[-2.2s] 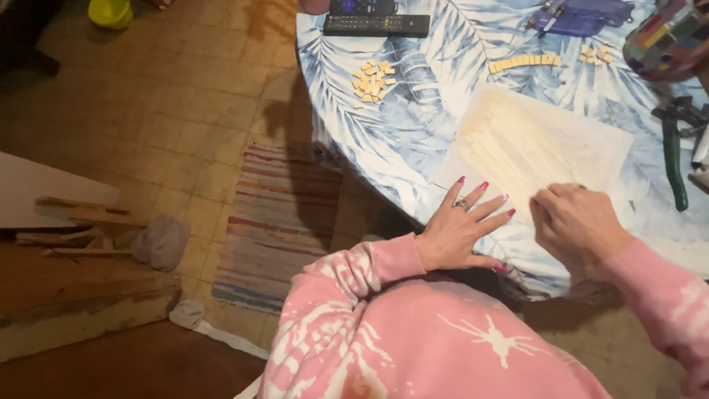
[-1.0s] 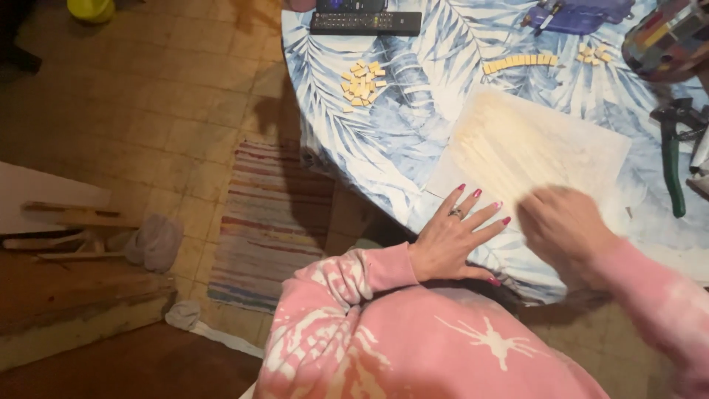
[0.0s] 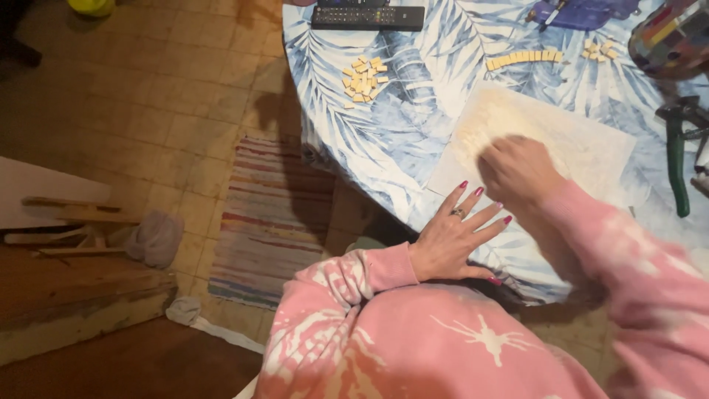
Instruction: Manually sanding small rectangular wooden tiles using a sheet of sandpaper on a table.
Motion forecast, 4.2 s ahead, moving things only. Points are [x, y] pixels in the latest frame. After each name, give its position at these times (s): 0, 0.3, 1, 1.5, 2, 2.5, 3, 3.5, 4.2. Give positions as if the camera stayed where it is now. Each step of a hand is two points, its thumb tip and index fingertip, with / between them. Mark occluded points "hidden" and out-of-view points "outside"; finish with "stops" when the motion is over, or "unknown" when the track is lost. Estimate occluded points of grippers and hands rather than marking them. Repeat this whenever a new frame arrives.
left hand: [491, 279]/[507, 218] [492, 280]/[509, 219] [488, 276]/[505, 217] [493, 279]/[505, 219] [508, 228]/[519, 185] [510, 221]/[526, 191] [509, 231]/[524, 199] [508, 225]/[518, 200] [510, 224]/[512, 196]
right hand: [485, 164]/[493, 166] [528, 208]/[535, 208] [536, 224]/[543, 224] [496, 174]/[505, 176] [534, 204]/[530, 219] [524, 206]/[516, 210] [541, 197]/[539, 209] [526, 206]/[531, 214] [520, 214]/[521, 216]

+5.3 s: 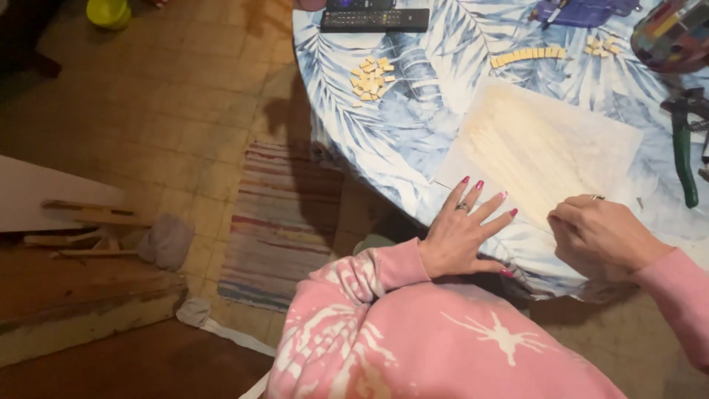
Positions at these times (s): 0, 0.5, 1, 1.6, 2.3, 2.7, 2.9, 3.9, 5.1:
left hand: [504, 273]/[513, 212] [501, 271]/[513, 211] [500, 273]/[513, 213] [500, 274]/[513, 213] [502, 276]/[514, 214] [504, 271]/[512, 210] [523, 231]/[520, 171] [498, 189]/[512, 164] [502, 263]/[505, 207]
right hand: [551, 224]/[556, 224] [527, 195]/[526, 190] [483, 150]/[493, 151] [491, 161]/[500, 160] [491, 155]/[497, 154] [568, 230]/[572, 226] [545, 185]/[544, 193] [526, 168]/[523, 179] [547, 222]/[553, 224]

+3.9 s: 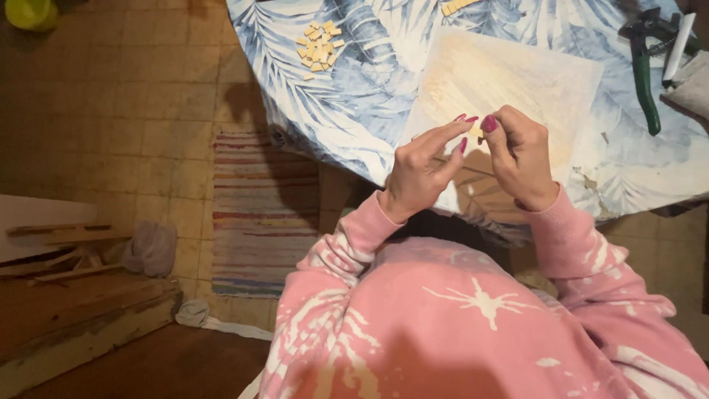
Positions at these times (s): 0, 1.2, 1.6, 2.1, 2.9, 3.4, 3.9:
left hand: [459, 148]/[469, 119] [476, 222]/[473, 164] [473, 226]/[472, 166] [474, 226]/[473, 166] [474, 230]/[471, 169] stops
right hand: [487, 121]/[486, 132] [517, 173]/[523, 174] [451, 119]/[449, 114] [468, 137]/[466, 129] [439, 118]/[447, 117] [460, 126]/[466, 129] [510, 172]/[514, 173]

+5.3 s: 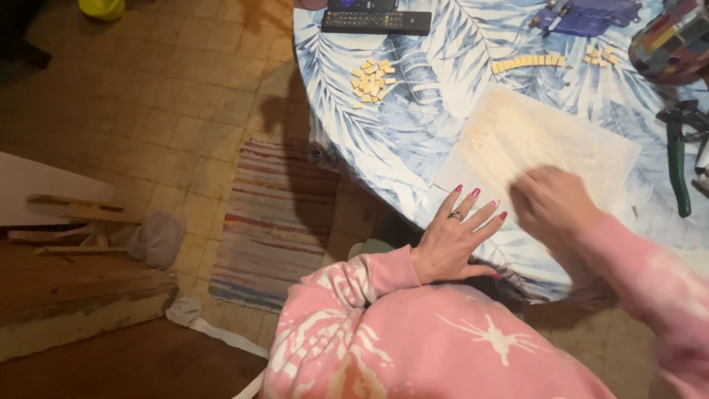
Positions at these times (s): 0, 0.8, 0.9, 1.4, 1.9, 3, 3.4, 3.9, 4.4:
left hand: [494, 275]/[500, 216] [508, 218]/[511, 173] [508, 209]/[514, 168] [505, 188]/[515, 159] [503, 186]/[517, 162] [500, 202]/[512, 180] [498, 204]/[507, 183] [493, 218]/[498, 189] [501, 261]/[504, 207]
right hand: [517, 193]/[523, 196] [524, 187]/[517, 201] [513, 181]/[505, 188] [520, 174]/[501, 175] [517, 176]/[498, 181] [518, 192]/[517, 201] [530, 183]/[519, 197] [512, 193]/[514, 209] [538, 216]/[545, 218]

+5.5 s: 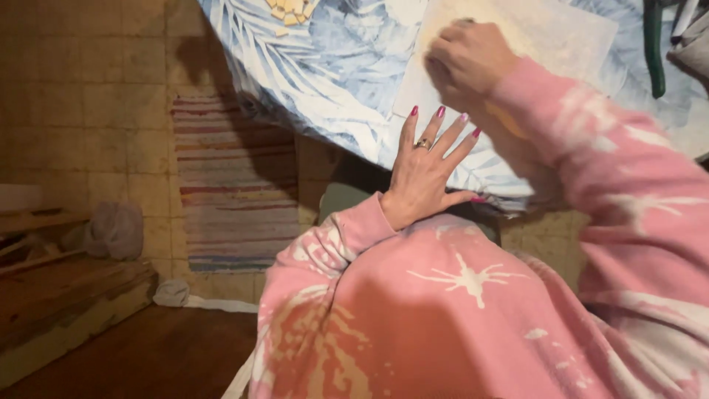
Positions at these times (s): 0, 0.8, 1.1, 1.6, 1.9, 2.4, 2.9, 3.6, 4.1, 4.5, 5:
left hand: [474, 199]/[476, 132] [474, 199]/[475, 132] [483, 188]/[468, 130] [479, 196]/[465, 132] [475, 198]/[464, 135] [473, 199]/[462, 134] [480, 176]/[467, 123] [477, 148]/[489, 121] stops
right hand: [432, 64]/[442, 64] [490, 122]/[495, 122] [516, 133]/[521, 134] [490, 123]/[499, 124] [437, 104]/[434, 93] [426, 94]/[432, 86] [509, 147]/[512, 145] [502, 129]/[489, 133] [503, 151]/[491, 143] [494, 136]/[488, 141] [505, 139]/[484, 146]

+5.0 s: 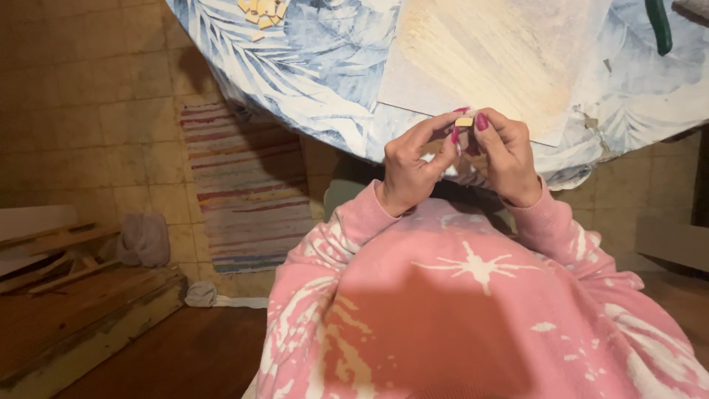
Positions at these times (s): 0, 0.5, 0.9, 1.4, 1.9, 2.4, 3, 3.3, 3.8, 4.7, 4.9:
small rectangular wooden tile: [464, 122] [461, 123] [461, 125] [456, 127] [462, 131] [459, 136] hidden hidden hidden [461, 129] [462, 132]
left hand: [453, 135]/[457, 110] [448, 141]/[456, 109] [449, 142]/[456, 109] [453, 140]/[450, 121] [457, 147]/[452, 121] [458, 151]/[457, 118] [461, 184]/[442, 118] [458, 188]/[443, 119] [461, 186]/[443, 117] [447, 148]/[464, 111] [451, 149]/[463, 115]
right hand: [480, 122]/[460, 131] [468, 141]/[461, 133] [469, 142]/[463, 132] [469, 126]/[454, 134] [476, 124]/[456, 128] [467, 129]/[460, 131] [452, 99]/[462, 102] [420, 70]/[427, 62] [423, 79]/[423, 65] [468, 125]/[464, 134] [469, 129]/[464, 135]

